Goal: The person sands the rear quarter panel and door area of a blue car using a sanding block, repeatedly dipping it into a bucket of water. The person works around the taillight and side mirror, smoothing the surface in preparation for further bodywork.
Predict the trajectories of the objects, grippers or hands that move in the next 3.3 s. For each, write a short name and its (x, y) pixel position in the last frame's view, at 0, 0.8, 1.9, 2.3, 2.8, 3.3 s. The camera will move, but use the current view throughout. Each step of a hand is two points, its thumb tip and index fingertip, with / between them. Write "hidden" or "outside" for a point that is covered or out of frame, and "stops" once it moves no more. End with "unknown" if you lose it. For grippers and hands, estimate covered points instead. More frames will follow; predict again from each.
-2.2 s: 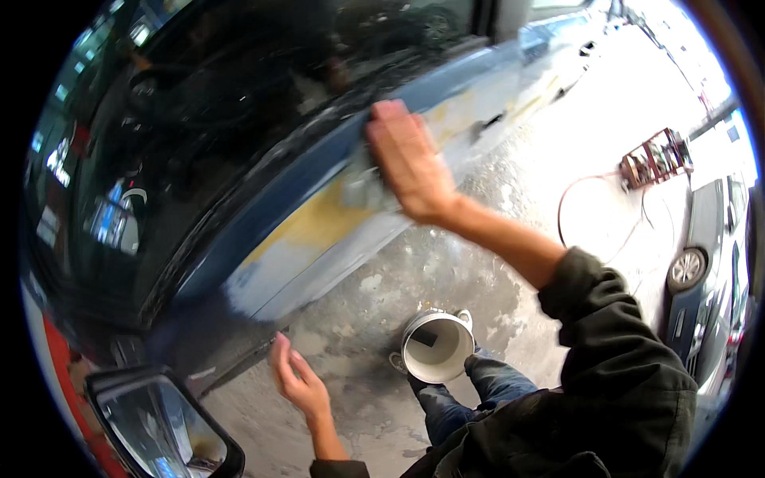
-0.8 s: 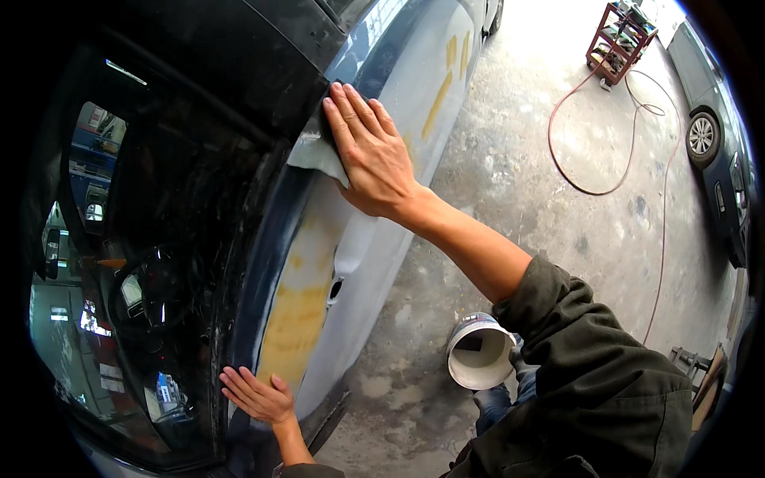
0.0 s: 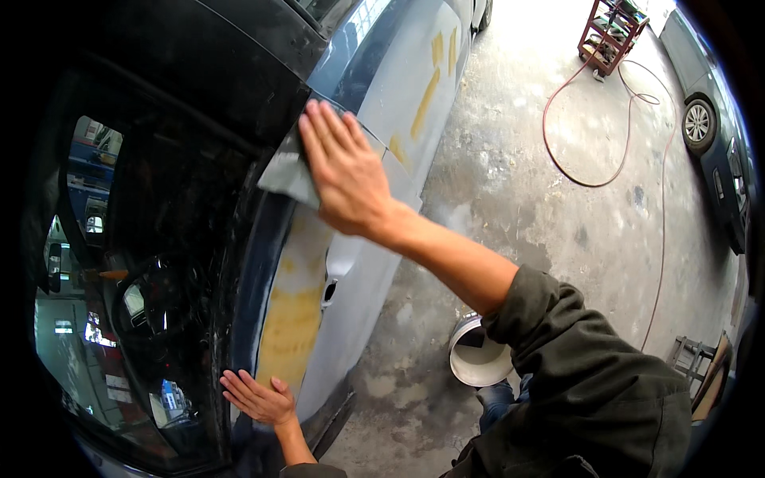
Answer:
folded black sandpaper sheet: (293, 164) hidden (472, 228) (453, 193) (382, 98) (323, 138)
left hand: (269, 379)/(237, 369) (295, 316)/(268, 286) (351, 145)/(324, 99) (344, 187)/(306, 149) (337, 192)/(301, 162) (332, 203)/(298, 166)
right hand: (319, 177)/(310, 117) (375, 286)/(351, 241) (470, 241)/(463, 232) (453, 197)/(443, 181) (384, 98)/(348, 80) (343, 134)/(325, 96)

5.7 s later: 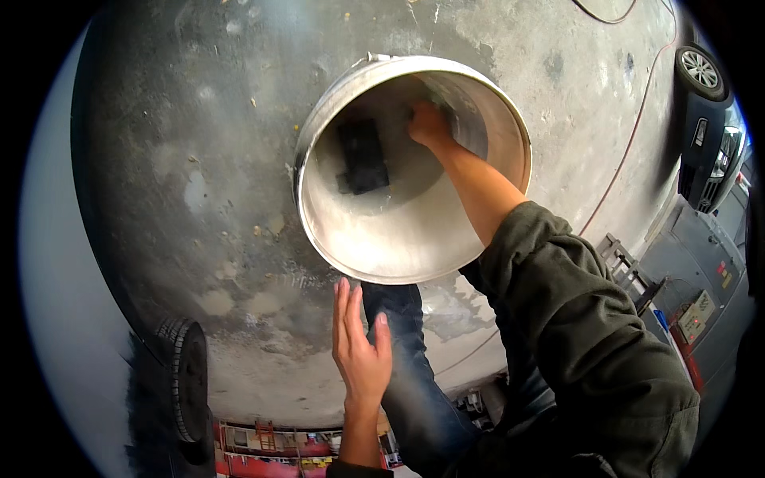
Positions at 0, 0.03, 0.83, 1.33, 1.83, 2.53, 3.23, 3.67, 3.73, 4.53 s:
folded black sandpaper sheet: (442, 115) (443, 121) (420, 252) (444, 229) (466, 270) hidden hidden hidden hidden hidden
left hand: (377, 317)/(353, 290) (378, 317)/(357, 290) (391, 278)/(381, 260) (461, 326)/(460, 300) (435, 333)/(383, 291) unknown
right hand: (402, 133)/(407, 124) (400, 133)/(406, 121) (421, 252)/(410, 233) (485, 215)/(435, 220) (499, 315)/(455, 293) unknown

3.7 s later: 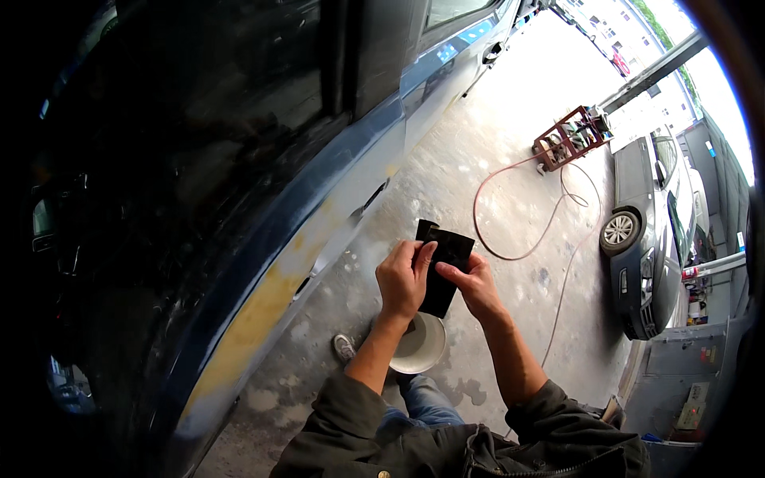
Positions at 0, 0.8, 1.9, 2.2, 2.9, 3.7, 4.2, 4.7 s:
folded black sandpaper sheet: (441, 268) (432, 273) (348, 324) (320, 307) (340, 235) (320, 167) (327, 151) (319, 154)
left hand: (431, 243)/(423, 249) (418, 243)/(407, 254) (315, 301)/(307, 320) (282, 286)/(282, 297) (325, 261)/(306, 238) (237, 254)/(245, 227) unknown
right hand: (439, 266)/(436, 254) (436, 251)/(429, 239) (359, 291)/(348, 276) (342, 266)/(334, 268) (351, 186)/(340, 192) (358, 120)/(357, 135) (373, 104)/(371, 125) (356, 108)/(356, 125)

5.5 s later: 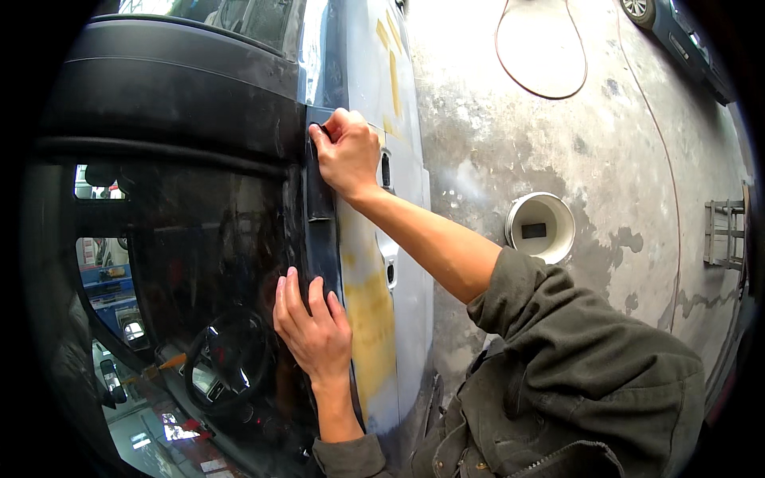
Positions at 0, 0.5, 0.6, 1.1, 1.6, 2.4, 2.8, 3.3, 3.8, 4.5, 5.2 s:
folded black sandpaper sheet: (319, 182) (320, 171) (327, 180) (323, 183) (323, 163) (323, 207) (325, 166) (327, 185) (320, 185) (347, 192) (442, 192)
right hand: (309, 128)/(327, 137) (314, 117)/(330, 124) (310, 123)/(329, 131) (312, 127)/(331, 135) (312, 113)/(328, 121) (311, 151)/(329, 158) (314, 113)/(330, 119) (311, 127)/(330, 134) (310, 135)/(327, 140) (339, 148)/(356, 154) (427, 143)/(421, 161)

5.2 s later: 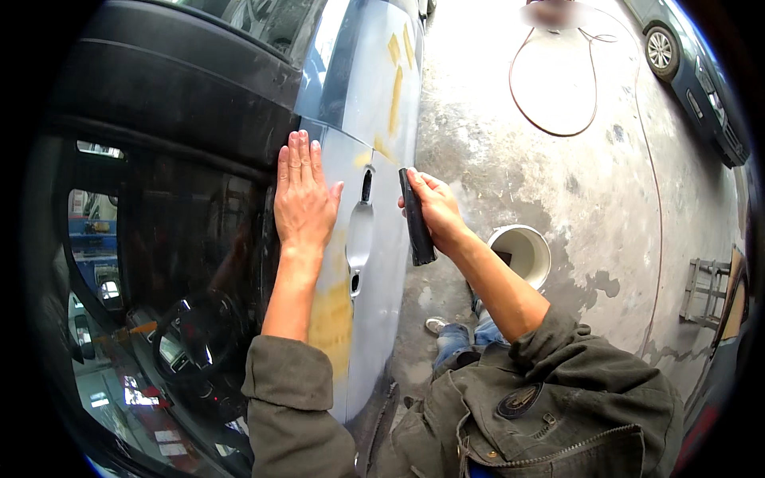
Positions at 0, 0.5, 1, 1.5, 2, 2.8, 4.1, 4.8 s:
folded black sandpaper sheet: (415, 217) (377, 242) (381, 238) (342, 179) (335, 178) (315, 194) (319, 173) (324, 157)
left hand: (339, 182)/(313, 140) (370, 249)/(368, 237) (366, 253)/(352, 247) (349, 266)/(336, 247) (315, 224)/(323, 228) (309, 226)/(307, 241) (326, 215)/(298, 192) (332, 228)/(305, 204)
right hand: (410, 169)/(401, 185) (361, 188)/(340, 204) (368, 206)/(367, 209) (321, 137)/(331, 147) (323, 139)/(333, 143) (307, 149)/(326, 161) (315, 127)/(330, 137) (312, 115)/(332, 121)

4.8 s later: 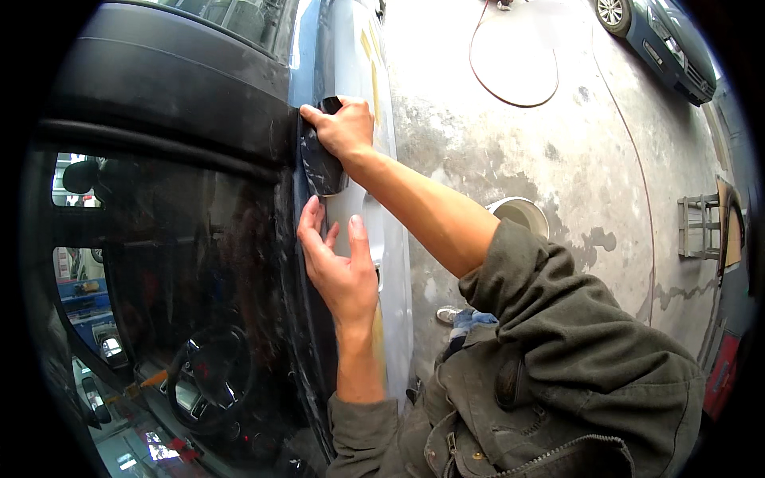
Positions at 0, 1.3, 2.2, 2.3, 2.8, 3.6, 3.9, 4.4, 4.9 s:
folded black sandpaper sheet: (320, 155) (317, 164) (324, 177) (323, 167) (322, 165) (323, 181) (318, 177) stops
left hand: (350, 220)/(316, 200) (335, 278)/(318, 258) stops
right hand: (303, 113)/(323, 118) (302, 118)/(319, 125) (302, 120)/(323, 126) (302, 117)/(323, 123) (301, 117)/(319, 122) (302, 126)/(320, 129) (301, 125)/(318, 127) (303, 129)/(317, 133) (302, 130)/(317, 133)

